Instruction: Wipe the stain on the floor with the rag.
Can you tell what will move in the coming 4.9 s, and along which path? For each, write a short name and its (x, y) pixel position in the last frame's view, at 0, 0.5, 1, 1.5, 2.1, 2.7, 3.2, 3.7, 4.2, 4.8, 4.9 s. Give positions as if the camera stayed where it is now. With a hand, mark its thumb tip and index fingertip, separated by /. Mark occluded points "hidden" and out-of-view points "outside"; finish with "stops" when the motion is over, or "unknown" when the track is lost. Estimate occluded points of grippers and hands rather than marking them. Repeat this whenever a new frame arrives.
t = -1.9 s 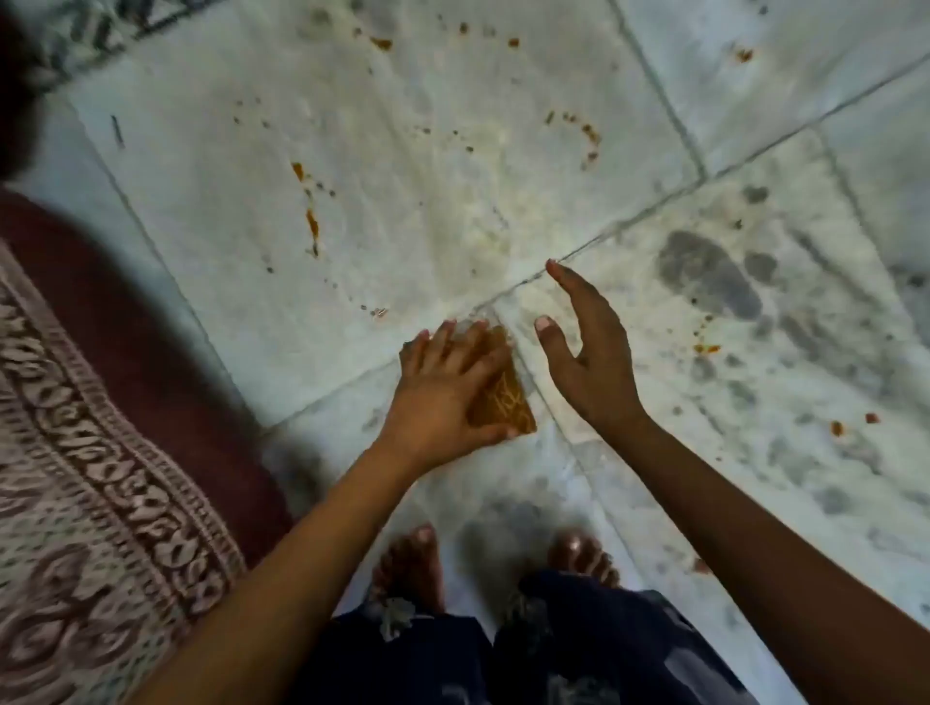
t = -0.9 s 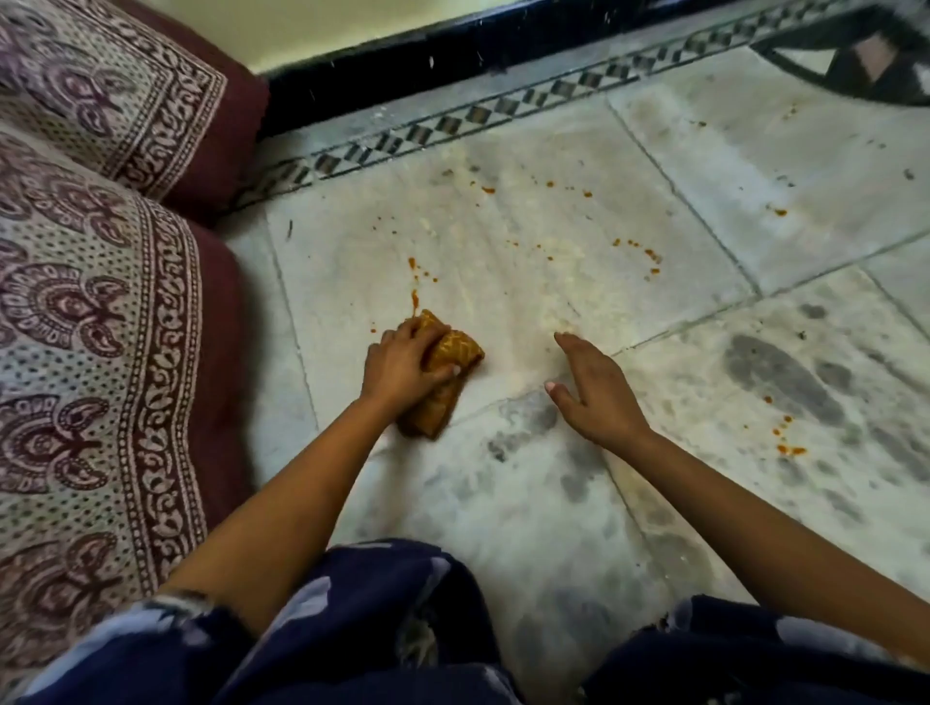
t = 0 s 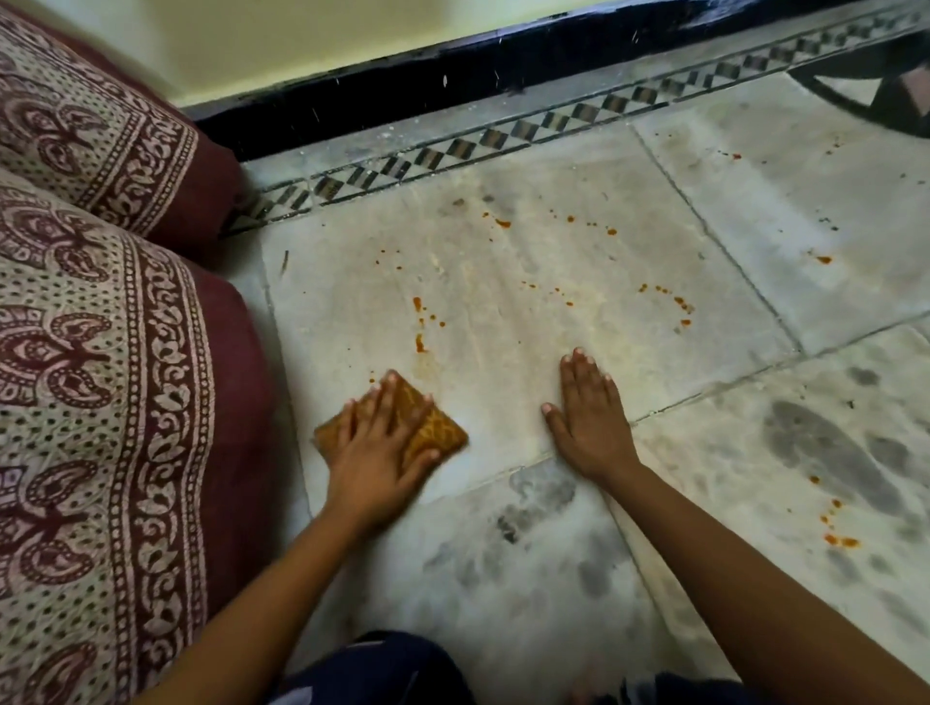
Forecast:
mustard-brown patterned rag: (392, 429) (366, 406) (360, 386) (380, 423) (401, 355) (378, 301) (332, 309) (328, 263) (333, 265) (355, 274) (367, 246)
left hand: (436, 445)/(424, 393) (409, 402)/(388, 362) (404, 383)/(381, 348) (415, 419)/(407, 372) (440, 376)/(429, 328) (420, 309)/(412, 274) (368, 313)/(365, 286) (361, 275)/(348, 241) (366, 280)/(353, 243) (393, 289)/(380, 253) (409, 245)/(387, 220)
right hand: (548, 401)/(570, 353) (548, 403)/(569, 360) (547, 403)/(570, 358) (548, 401)/(569, 356) (552, 393)/(570, 349) (551, 391)/(569, 347) (506, 346)/(517, 300) (466, 337)/(479, 296) (469, 335)/(482, 295) (521, 340)/(539, 301) (560, 342)/(585, 304)

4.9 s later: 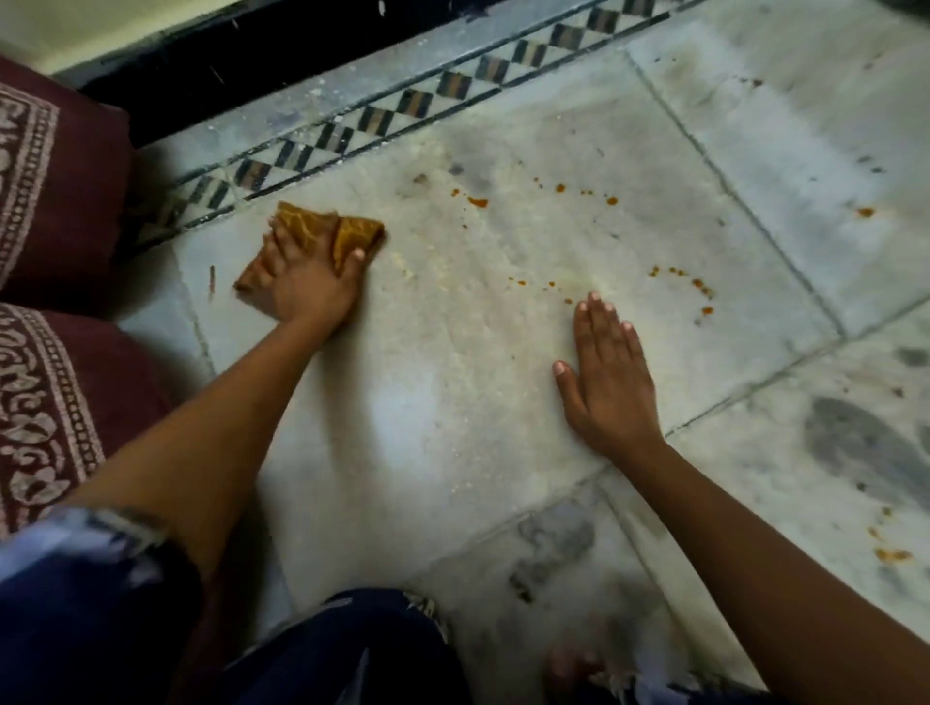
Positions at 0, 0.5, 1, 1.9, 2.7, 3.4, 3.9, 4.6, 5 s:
mustard-brown patterned rag: (310, 256) (390, 225) (418, 205) (505, 312) (495, 184) (597, 189) (616, 143) (666, 288) (647, 246)
left hand: (361, 250)/(330, 217) (430, 238)/(415, 195) (455, 211)/(437, 171) (544, 337)/(530, 286) (544, 193)/(517, 151) (639, 219)/(633, 175) (666, 168)/(652, 123) (695, 336)/(706, 283) (705, 268)/(686, 220)
right hand: (559, 358)/(584, 304) (579, 371)/(607, 320) (580, 372)/(608, 321) (627, 362)/(664, 319) (708, 326)/(761, 297) (707, 325)/(759, 299) (706, 325)/(760, 300) (745, 333)/(785, 306) (730, 357)/(776, 323)

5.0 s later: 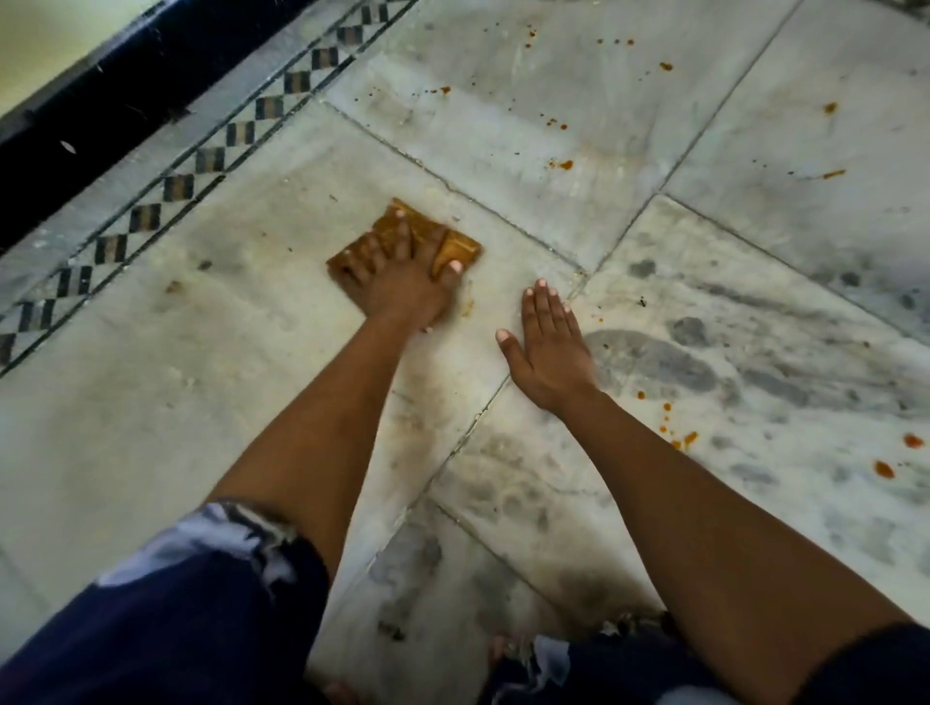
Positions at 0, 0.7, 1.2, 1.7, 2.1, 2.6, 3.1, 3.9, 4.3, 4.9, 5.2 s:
mustard-brown patterned rag: (404, 260) (438, 341) (439, 299) (412, 234) (381, 312) (450, 328) (445, 243) (400, 95) (426, 70) (455, 74) (398, 97)
left hand: (456, 261)/(430, 225) (481, 380)/(475, 326) (487, 325)/(478, 277) (468, 238)/(448, 201) (424, 346)/(413, 292) (487, 370)/(491, 318) (429, 198)/(443, 187) (409, 73)/(393, 34) (466, 56)/(442, 29) (492, 73)/(470, 40) (432, 91)/(412, 62)
right hand: (502, 331)/(532, 284) (511, 324)/(531, 285) (510, 322)/(533, 284) (511, 318)/(535, 282) (538, 308)/(564, 275) (550, 290)/(565, 270) (591, 235)/(611, 206) (584, 159)/(622, 138) stops

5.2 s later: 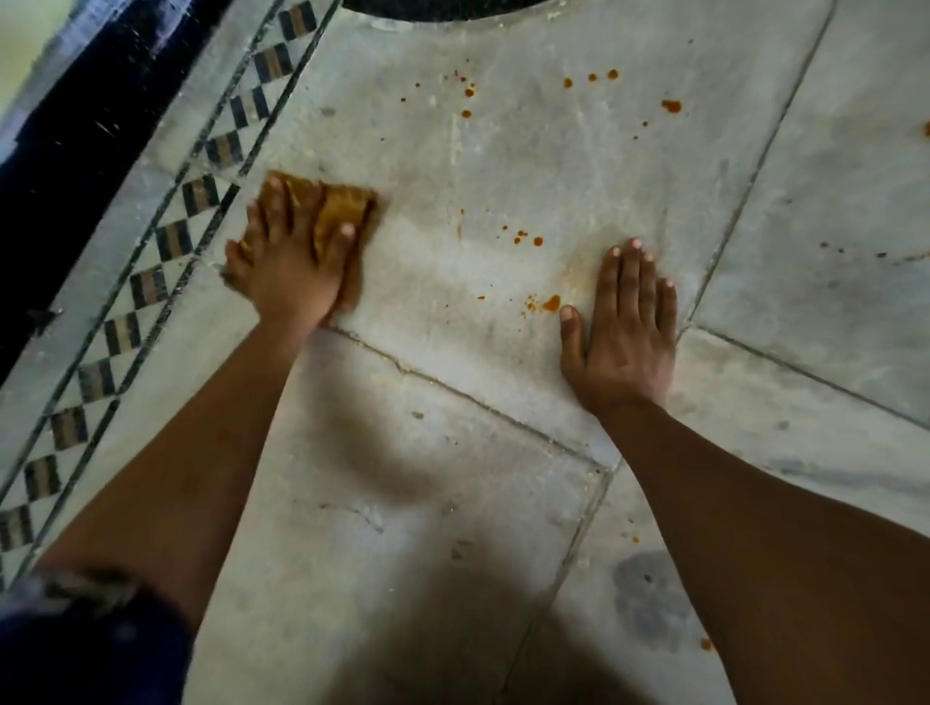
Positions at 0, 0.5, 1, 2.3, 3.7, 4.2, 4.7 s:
mustard-brown patterned rag: (305, 240) (265, 247) (267, 252) (486, 158) (613, 95) (666, 61) (672, 1)
left hand: (347, 225)/(311, 181) (299, 234)/(250, 197) (300, 238)/(238, 214) (517, 172)/(511, 109) (654, 110)/(649, 51) (717, 77)/(711, 22) (732, 3)/outside
right hand: (571, 303)/(622, 247) (571, 304)/(623, 246) (569, 304)/(622, 248) (630, 261)/(691, 205) (638, 260)/(697, 210) stops

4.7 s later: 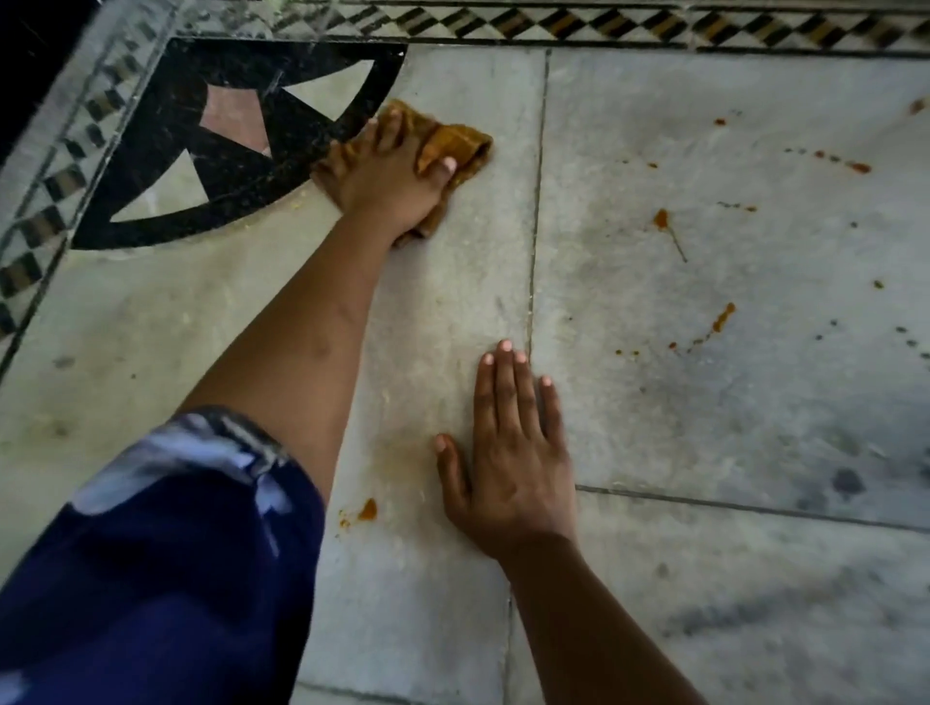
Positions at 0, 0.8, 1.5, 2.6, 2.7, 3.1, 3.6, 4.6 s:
mustard-brown patterned rag: (405, 167) (432, 183) (335, 271) (325, 480) (325, 572) (302, 454) (100, 500) (294, 596)
left hand: (454, 160)/(435, 119) (462, 201)/(461, 144) (379, 280)/(358, 233) (392, 495)/(364, 422) (383, 615)/(367, 508) (371, 452)/(339, 393) (150, 474)/(91, 439) (349, 653)/(349, 546)
right hand: (446, 430)/(495, 357) (446, 435)/(493, 361) (429, 445)/(488, 356) (463, 506)/(484, 432) stops

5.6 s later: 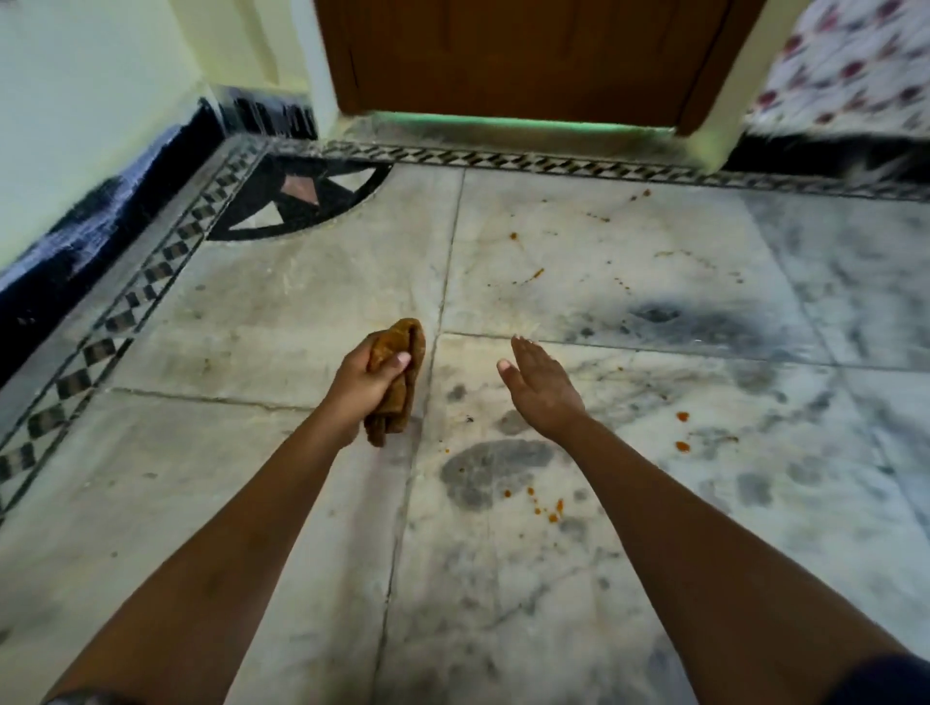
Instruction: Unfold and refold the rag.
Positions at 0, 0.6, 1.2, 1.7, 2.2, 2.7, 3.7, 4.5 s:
mustard-brown patterned rag: (394, 378) (519, 295) (560, 240) (590, 258) (598, 265) (615, 275) (639, 259) (596, 264)
left hand: (405, 351)/(404, 336) (483, 257)/(525, 267) (542, 183)/(552, 190) (480, 280)/(495, 264) (634, 180)/(600, 249) (628, 290)/(598, 235) (628, 195)/(620, 133) (601, 229)/(574, 213)
right hand: (501, 362)/(513, 337) (549, 294)/(567, 280) (594, 253)/(595, 233) (690, 183)/(685, 193) (645, 198)/(626, 216) (661, 161)/(639, 166) (677, 196)/(652, 214) (643, 202)/(630, 205)

